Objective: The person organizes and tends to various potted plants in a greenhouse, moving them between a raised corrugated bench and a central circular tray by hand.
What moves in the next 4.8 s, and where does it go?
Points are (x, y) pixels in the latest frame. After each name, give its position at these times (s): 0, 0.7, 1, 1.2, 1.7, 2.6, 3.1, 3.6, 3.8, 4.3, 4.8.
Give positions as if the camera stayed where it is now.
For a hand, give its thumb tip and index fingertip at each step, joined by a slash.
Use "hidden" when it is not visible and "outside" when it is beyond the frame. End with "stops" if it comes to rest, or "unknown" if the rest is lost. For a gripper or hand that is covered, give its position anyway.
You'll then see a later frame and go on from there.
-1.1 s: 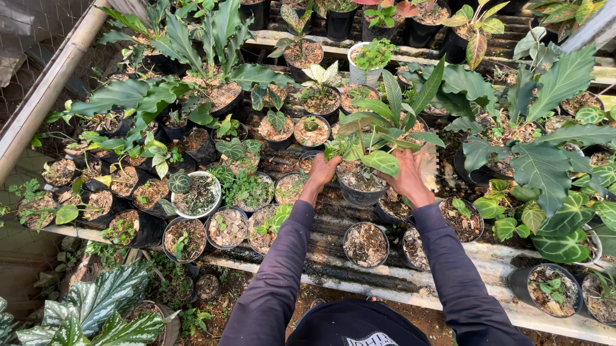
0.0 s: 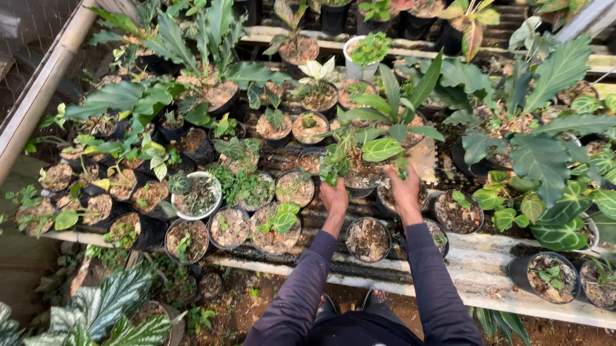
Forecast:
black pot with veined heart-shaped leaves: (362, 172) (349, 195) stops
pot overgrown with clover-like weeds: (252, 189) (252, 189) (252, 189) (252, 189) (252, 189) (252, 189) (252, 189) (252, 189) (252, 189) (256, 170) (290, 145)
bunch of pulled green weeds: (333, 168) (334, 198) (330, 205) (330, 208) (303, 196) (228, 244) (224, 206) (204, 212) (206, 212) (212, 205) (259, 173)
left hand: (341, 180)/(336, 181) (342, 210)/(329, 206) (339, 217)/(332, 216) (334, 215)/(325, 213) (310, 197)/(302, 203) (239, 235)/(240, 240) (233, 202)/(232, 203) (218, 208)/(220, 213) (218, 208)/(215, 217) (224, 201)/(220, 210) (273, 168)/(256, 178)
right hand: (388, 172)/(395, 165) (380, 198)/(383, 197) (375, 206)/(376, 206) (357, 202)/(357, 202) (320, 193)/(313, 189) (306, 198)/(300, 199) (269, 173)/(269, 170) (269, 164)/(267, 164) (266, 162)/(267, 160) (270, 152)/(272, 150) (315, 133)/(317, 133)

